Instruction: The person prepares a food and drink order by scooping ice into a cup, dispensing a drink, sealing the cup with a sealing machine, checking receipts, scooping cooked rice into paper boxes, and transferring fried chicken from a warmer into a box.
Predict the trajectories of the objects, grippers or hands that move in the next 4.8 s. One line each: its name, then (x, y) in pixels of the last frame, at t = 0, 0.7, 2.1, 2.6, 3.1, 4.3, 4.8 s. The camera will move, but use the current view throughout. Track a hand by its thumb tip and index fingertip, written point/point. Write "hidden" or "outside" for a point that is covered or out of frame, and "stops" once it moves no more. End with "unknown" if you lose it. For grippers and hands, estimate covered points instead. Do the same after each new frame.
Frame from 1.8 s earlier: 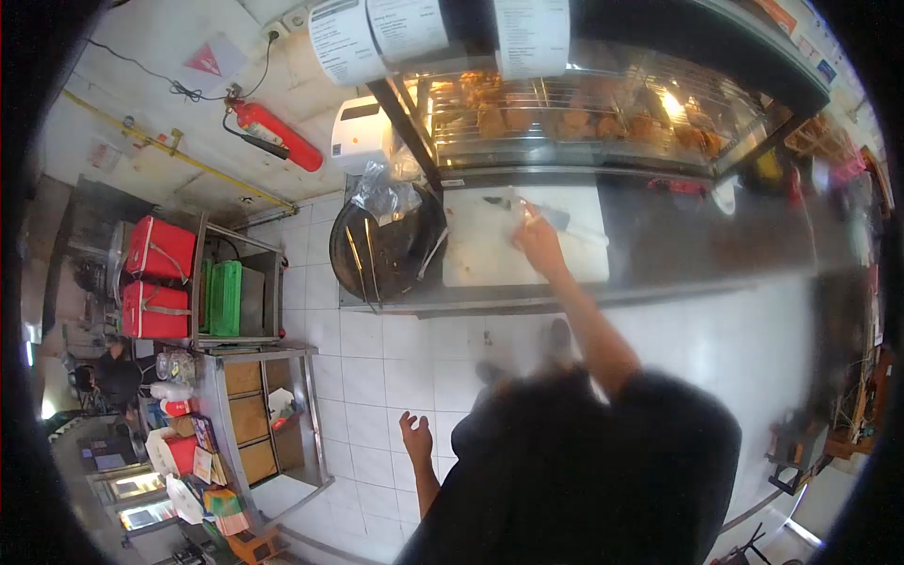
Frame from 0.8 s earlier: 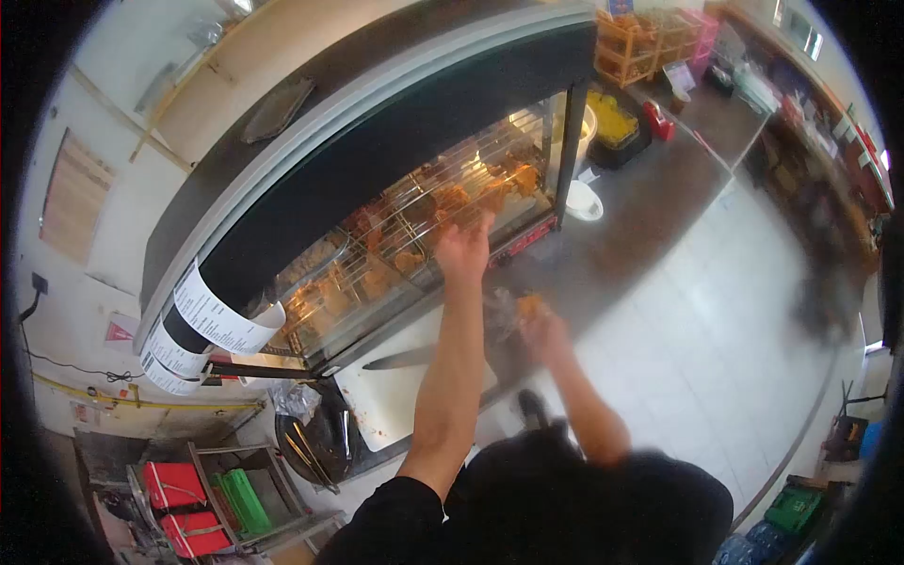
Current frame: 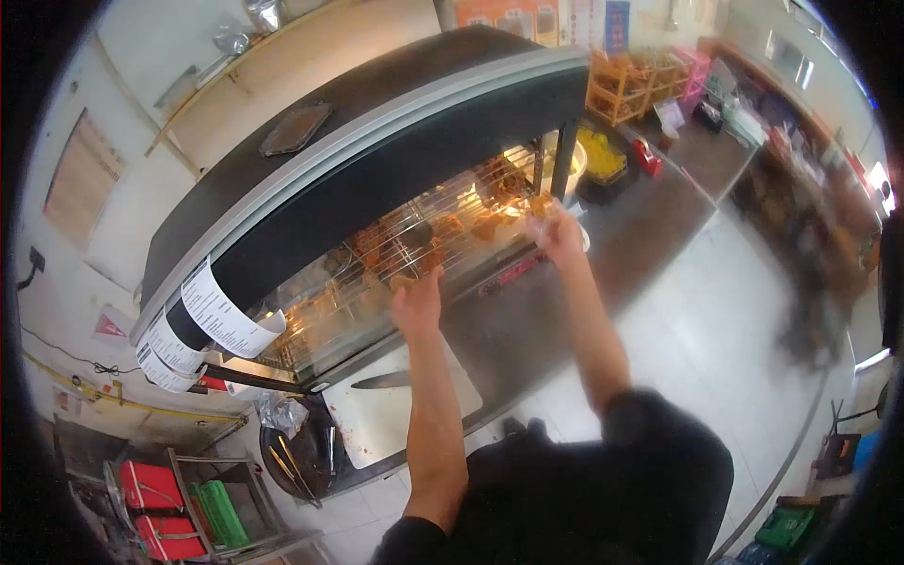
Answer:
clear plastic bag: (538, 219) (508, 260) (324, 422) hidden hidden hidden hidden
warmer sliding glass door: (459, 240) (462, 230) (408, 286) hidden hidden hidden hidden
left hand: (406, 284)/(416, 266) (454, 255)/(452, 257) outside outside outside unknown
right hand: (544, 211)/(539, 199) (543, 255)/(540, 247) (373, 496)/(372, 491) (402, 556)/(404, 555) outside unknown

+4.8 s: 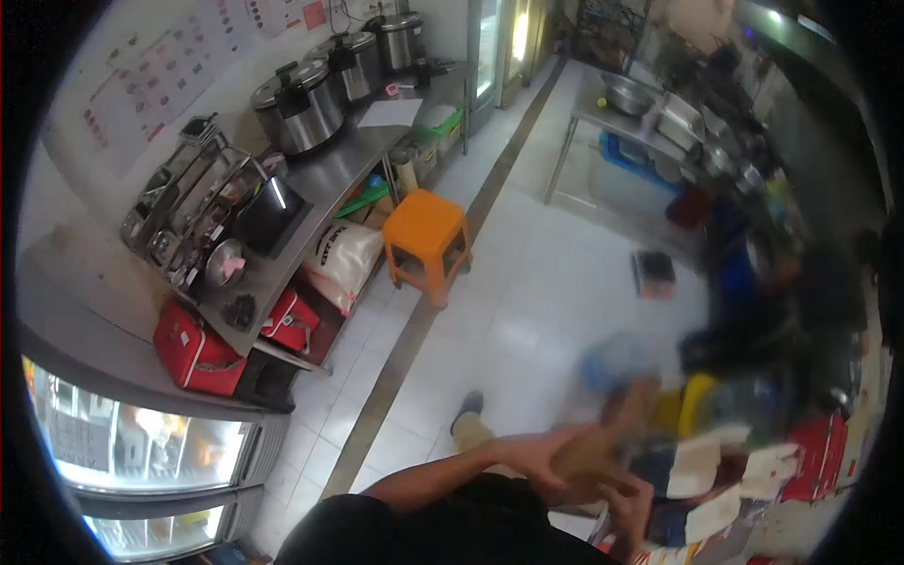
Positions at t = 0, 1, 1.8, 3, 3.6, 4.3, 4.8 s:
pink rice scoop: (233, 264) (233, 264) (233, 264) (233, 264) (233, 264) (234, 263) (214, 254)
brown paper box: hidden hidden (479, 98) (305, 158) stops
brown paper box: (590, 459) (513, 100) (467, 127) (337, 126) (336, 108) (335, 139) (335, 139)
left hand: (561, 491)/(597, 425) (506, 107)/(515, 94) (476, 131)/(441, 131) (344, 132)/(325, 128) (351, 139)/(327, 136) (236, 240)/(223, 251) (219, 236)/(227, 237)
right hand: (600, 487)/(604, 479) (544, 107)/(548, 113) (493, 93)/(496, 100) (338, 126)/(340, 129) (340, 93)/(341, 95) (349, 119)/(352, 121) (308, 148)/(309, 151)

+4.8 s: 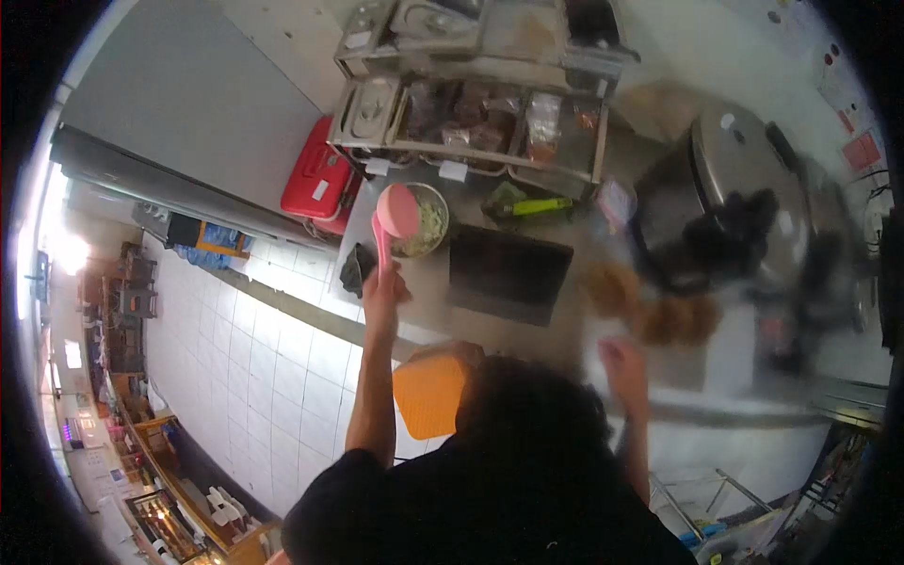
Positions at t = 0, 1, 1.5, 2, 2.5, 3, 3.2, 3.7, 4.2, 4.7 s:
pink rice scoop: (395, 219) (713, 424) (733, 430) (721, 458) (716, 463) (730, 464) (732, 480) (720, 447) (752, 366) (774, 163)
large rice cooker lid: (742, 191) (742, 191) (742, 191) (742, 191) (742, 191) (742, 191) (742, 191) (742, 191) (797, 179) (800, 135)
left hand: (386, 265)/(396, 270) (667, 441)/(666, 433) (721, 470)/(746, 450) (719, 468)/(738, 465) (771, 478)/(786, 463) (746, 453)/(767, 445) (722, 443)/(742, 424) (763, 247)/(779, 220) (859, 197)/(856, 160) unknown
right hand: (603, 347)/(602, 342) (685, 428)/(676, 419) (722, 453)/(718, 447) (708, 486)/(697, 478) (710, 488)/(700, 479) (722, 482)/(716, 473) (723, 491)/(720, 477) (706, 469)/(700, 469) (752, 404)/(753, 402) (803, 198)/(805, 192)

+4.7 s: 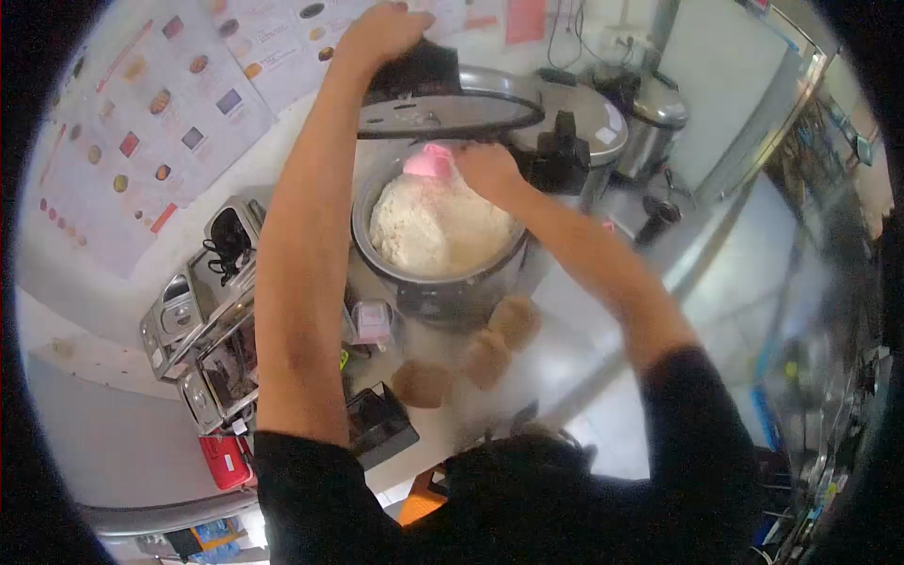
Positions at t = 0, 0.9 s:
pink rice scoop: (429, 164) (451, 245)
right hand: (464, 162)/(463, 153) (480, 231)/(480, 220)

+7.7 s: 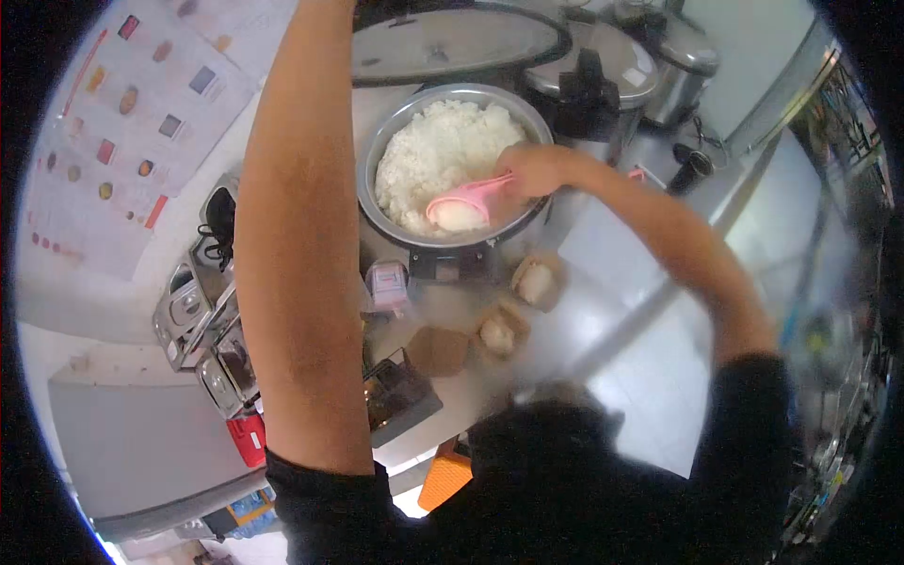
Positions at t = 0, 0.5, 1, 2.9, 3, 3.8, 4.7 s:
pink rice scoop: hidden hidden (451, 325) (428, 318) (437, 329) (495, 112) (471, 126)
large rice cooker lid: hidden hidden (482, 104) (463, 89) (465, 118) (445, 161) (445, 161)

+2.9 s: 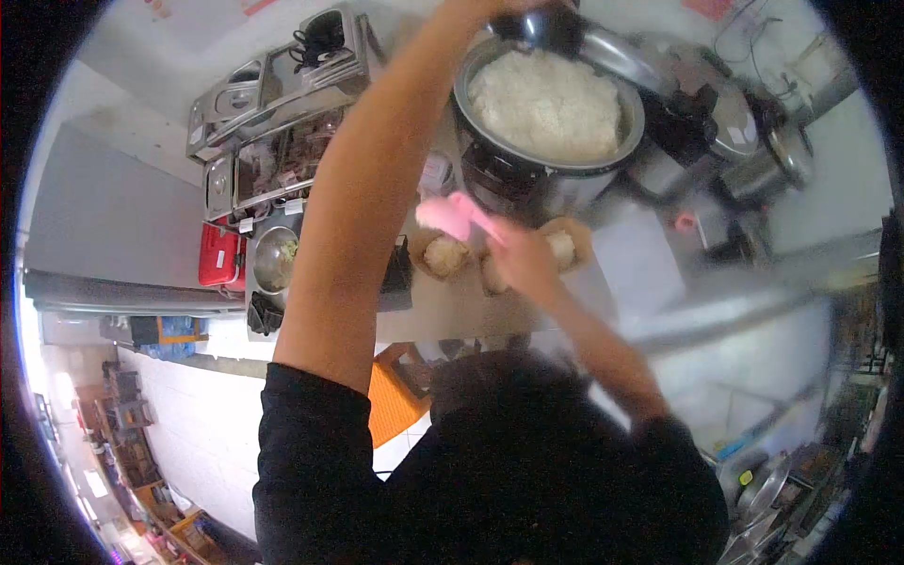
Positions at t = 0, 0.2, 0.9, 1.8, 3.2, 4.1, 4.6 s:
pink rice scoop: (449, 215) (448, 233) (610, 81) (582, 80) hidden hidden hidden
large rice cooker lid: (593, 49) (581, 71) (542, 96) (542, 96) hidden hidden hidden
brown paper box: (442, 254) (442, 254) (441, 249) (438, 279) (382, 468) (273, 551) (246, 555)
brown paper box: (494, 273) (494, 273) (494, 273) (494, 273) (369, 485) (242, 556) (218, 554)
brown paper box: (564, 246) (564, 246) (564, 246) (562, 241) (387, 448) (224, 533) (204, 538)
left hand: outside (546, 13)/outside (432, 257)/(425, 257) (426, 298)/(422, 298) (366, 500)/(365, 497) (246, 558)/(248, 557) (223, 561)/(224, 560)
right hand: (487, 251)/(486, 229) (482, 254)/(480, 233) (629, 124)/(637, 112) (536, 265)/(555, 247) (367, 483)/(368, 472) (231, 544)/(229, 543) (209, 551)/(208, 549)

